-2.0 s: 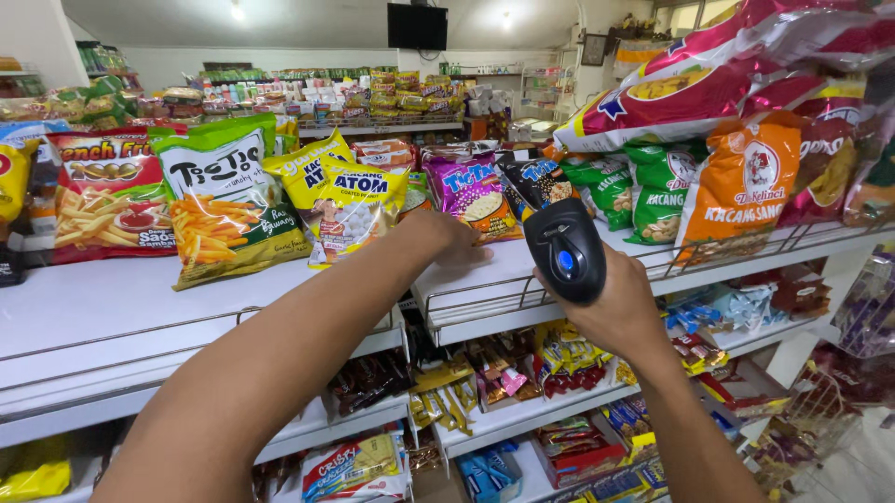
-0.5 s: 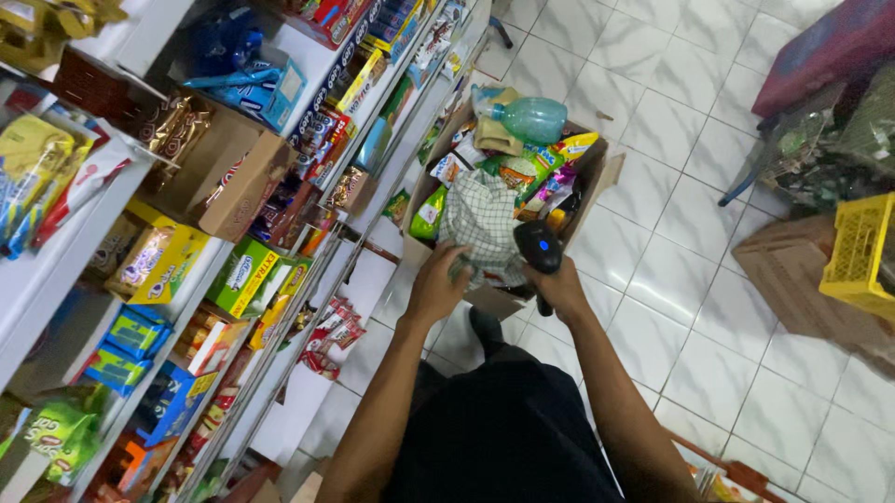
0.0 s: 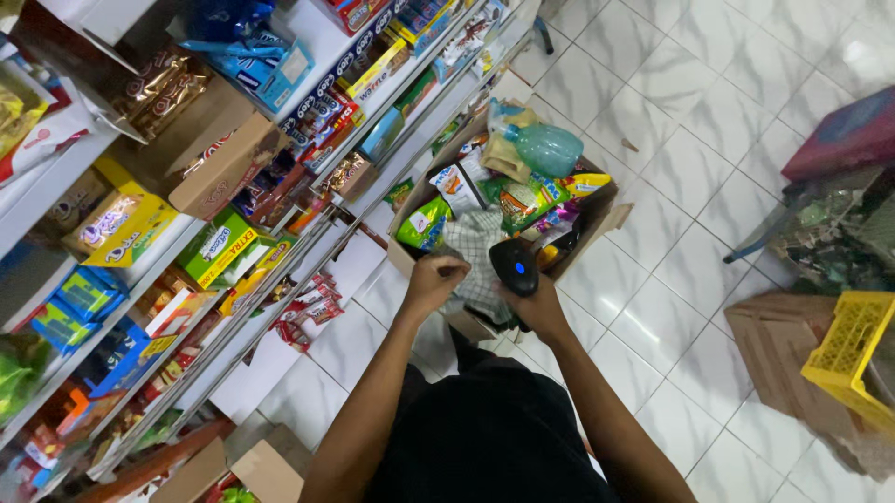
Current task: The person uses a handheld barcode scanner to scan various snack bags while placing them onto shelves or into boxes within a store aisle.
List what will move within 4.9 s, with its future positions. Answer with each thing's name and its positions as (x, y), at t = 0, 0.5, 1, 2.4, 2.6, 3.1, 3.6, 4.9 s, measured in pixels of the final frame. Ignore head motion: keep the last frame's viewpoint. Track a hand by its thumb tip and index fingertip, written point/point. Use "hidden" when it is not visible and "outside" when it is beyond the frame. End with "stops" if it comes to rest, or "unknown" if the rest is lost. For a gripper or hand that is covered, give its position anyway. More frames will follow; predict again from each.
black handheld barcode scanner: (515, 267) (523, 257) (534, 252) (431, 305) (454, 261) (440, 281) (347, 330) (310, 394)
green Tic Tac snack bag: (425, 224) (431, 226) (437, 239) (372, 299) (385, 304) (368, 332) (312, 353) (259, 395)
green and white checkered cloth: (475, 258) (478, 286) (482, 278) (396, 320) (421, 315) (392, 296) (302, 355) (250, 423)
left hand: (464, 271)/(467, 269) (429, 237)/(412, 208) (434, 231)/(423, 226) (346, 298)/(364, 261) (312, 326)/(360, 321) (317, 325)/(330, 301) (278, 338)/(282, 313) (222, 433)/(245, 372)
right hand: (494, 289)/(503, 276) (500, 276)/(505, 264) (508, 265)/(513, 257) (409, 324)/(417, 299) (432, 284)/(434, 264) (411, 308)/(421, 291) (360, 355)/(345, 321) (293, 421)/(301, 389)

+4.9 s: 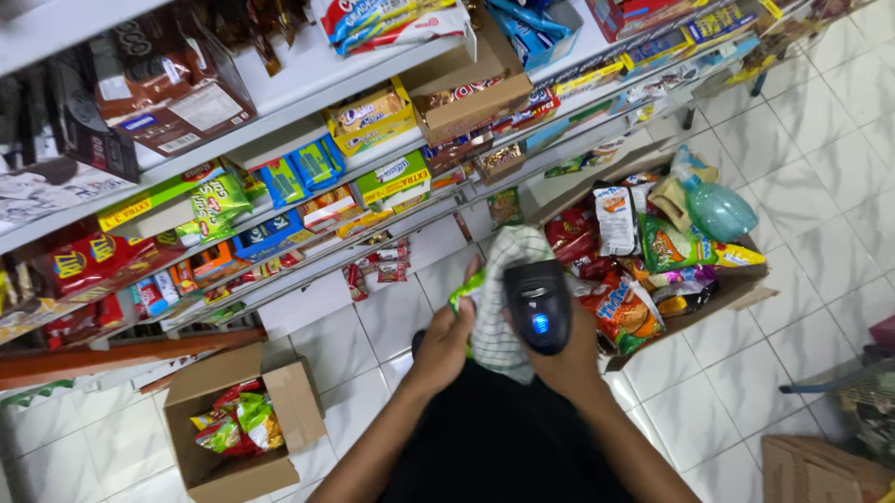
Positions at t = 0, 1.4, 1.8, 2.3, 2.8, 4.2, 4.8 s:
black handheld barcode scanner: (537, 306) (528, 282) (578, 283) (661, 252) (590, 231) (417, 270) (391, 292)
green Tic Tac snack bag: (468, 291) (462, 256) (517, 284) (524, 241) (554, 273) (362, 325) (359, 347)
green and white checkered cloth: (503, 300) (496, 297) (539, 352) (605, 252) (597, 249) stops
left hand: (465, 299)/(475, 264) (426, 245)/(443, 221) (496, 229)/(529, 240) (477, 227)/(502, 218) (543, 325)/(580, 294) (311, 312)/(335, 290) (346, 319)/(338, 321)
right hand: (511, 322)/(528, 299) (505, 300)/(520, 281) (556, 301)/(561, 283) (635, 261)/(642, 258) (576, 253)/(562, 245) (385, 300)/(394, 281) (371, 325)/(379, 307)

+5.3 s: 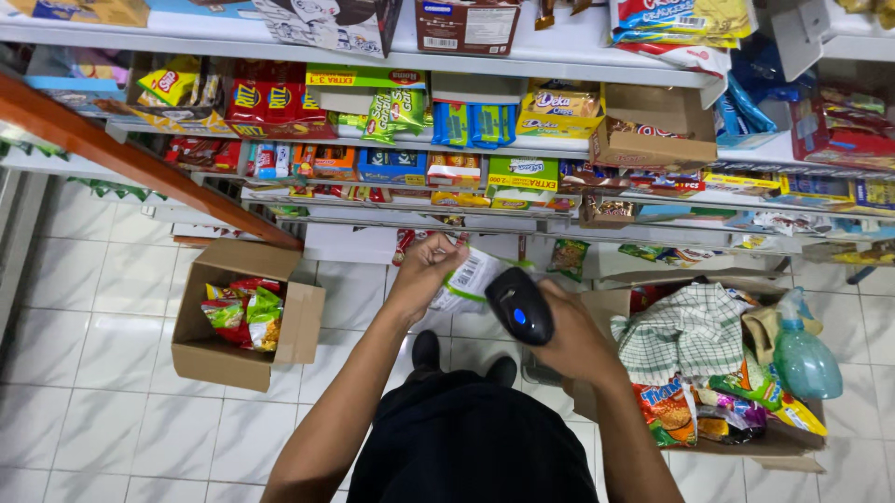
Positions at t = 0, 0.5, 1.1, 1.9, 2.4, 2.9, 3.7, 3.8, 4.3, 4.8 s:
black handheld barcode scanner: (519, 306) (510, 317) (574, 253) (705, 137) outside outside hidden hidden outside outside
green Tic Tac snack bag: (473, 279) (462, 267) (513, 260) (563, 142) outside hidden hidden hidden hidden hidden
left hand: (465, 251)/(458, 260) (451, 243)/(446, 253) (508, 345)/(507, 330) (507, 176)/(513, 107) outside outside unknown
right hand: (523, 335)/(519, 304) (516, 345)/(514, 320) (534, 278)/(544, 245) (615, 153)/(654, 100) (831, 150)/outside outside unknown

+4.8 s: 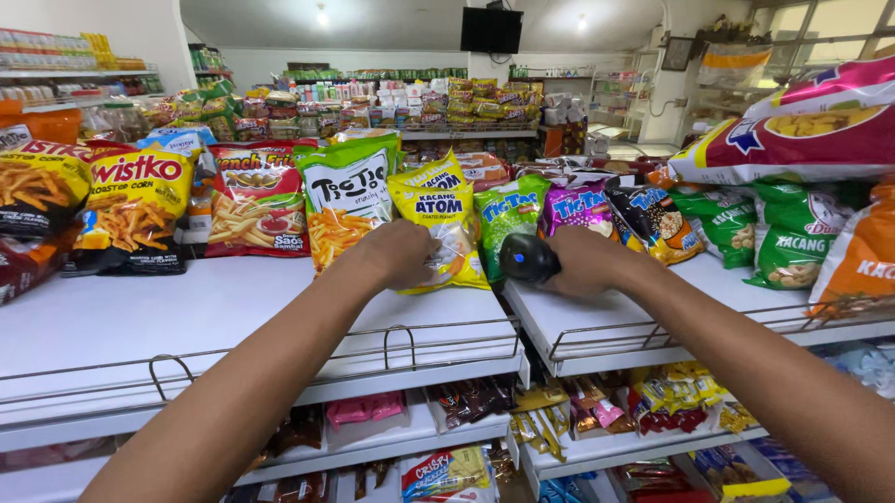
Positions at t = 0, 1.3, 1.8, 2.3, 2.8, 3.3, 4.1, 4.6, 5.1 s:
black handheld barcode scanner: (529, 260) (552, 304) outside outside outside outside outside outside outside
green Tic Tac snack bag: (509, 219) (508, 245) hidden hidden hidden hidden hidden hidden hidden
left hand: (431, 275)/(428, 260) (516, 353)/(506, 321) outside outside outside outside outside outside outside
right hand: (547, 290)/(546, 274) (592, 338)/(571, 298) outside outside outside outside outside outside outside

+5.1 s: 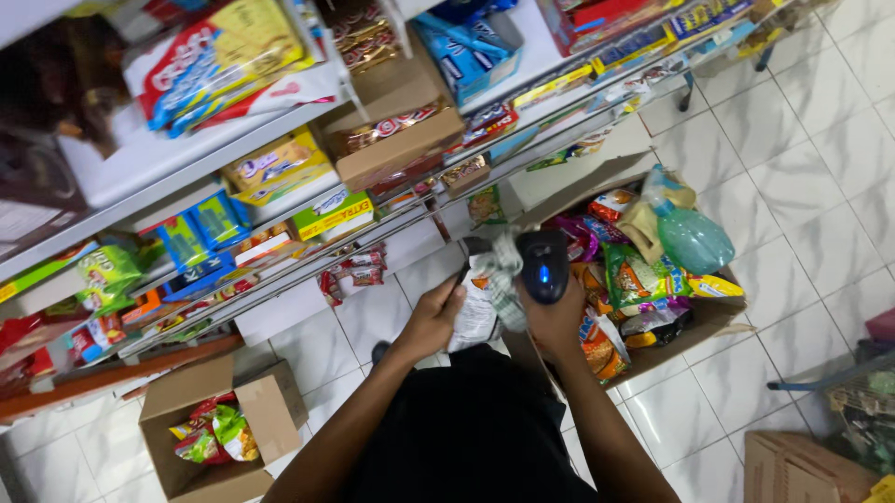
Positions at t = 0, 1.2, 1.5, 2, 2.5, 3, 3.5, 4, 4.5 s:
black handheld barcode scanner: (543, 265) (285, 402) (205, 396) (210, 453) (402, 365) (516, 303) (400, 308) (328, 329) (254, 346)
black Tic Tac snack bag: (475, 298) (221, 396) (190, 456) (179, 432) (349, 362) (416, 327) (328, 346) (261, 392) (188, 416)
green and white checkered cloth: (505, 279) (299, 393) (252, 382) (266, 435) (405, 349) (493, 277) (530, 282) stops
left hand: (465, 290)/(473, 273) (218, 397)/(246, 376) (194, 426)/(225, 404) (183, 416)/(220, 397) (346, 337)/(378, 336) (404, 321)/(406, 292) (313, 345)/(305, 326) (208, 386)/(221, 379) (198, 441)/(142, 414)
right hand: (508, 280)/(527, 267) (284, 426)/(285, 386) (194, 429)/(201, 393) (212, 480)/(206, 440) (388, 384)/(403, 348) (495, 316)/(518, 305) (376, 346)/(383, 319) (318, 374)/(321, 340) (247, 387)/(251, 363)

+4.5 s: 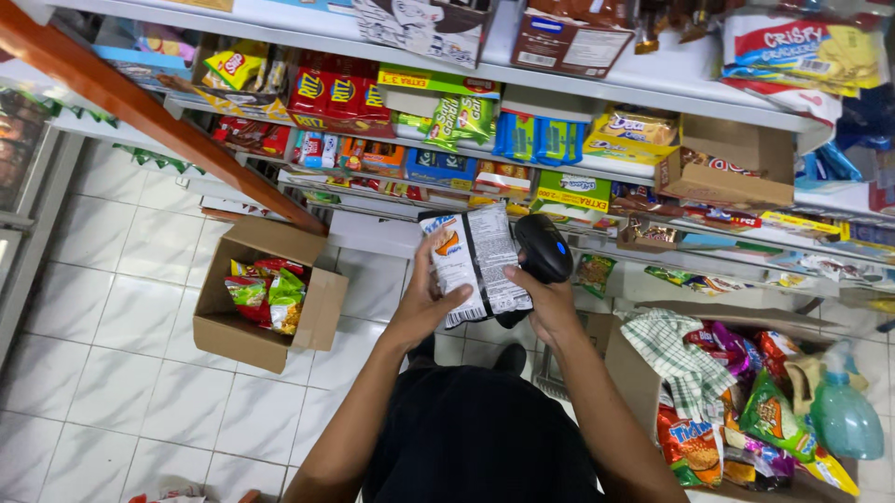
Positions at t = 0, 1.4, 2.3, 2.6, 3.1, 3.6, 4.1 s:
black handheld barcode scanner: (541, 249) (387, 302) (420, 256) (425, 259) (429, 259) (400, 315) (417, 288)
black Tic Tac snack bag: (475, 263) (328, 219) (355, 233) (355, 232) (358, 233) (332, 223) (346, 229)
left hand: (468, 287)/(445, 235) (339, 249)/(318, 212) (367, 262)/(343, 228) (366, 263)/(343, 225) (372, 282)/(348, 222) (354, 285)/(337, 222) (361, 301)/(362, 241)
right hand: (508, 275)/(520, 260) (374, 334)/(395, 327) (382, 270)/(392, 271) (387, 276)/(399, 268) (396, 272)/(405, 266) (383, 338)/(401, 329) (384, 307)/(406, 289)

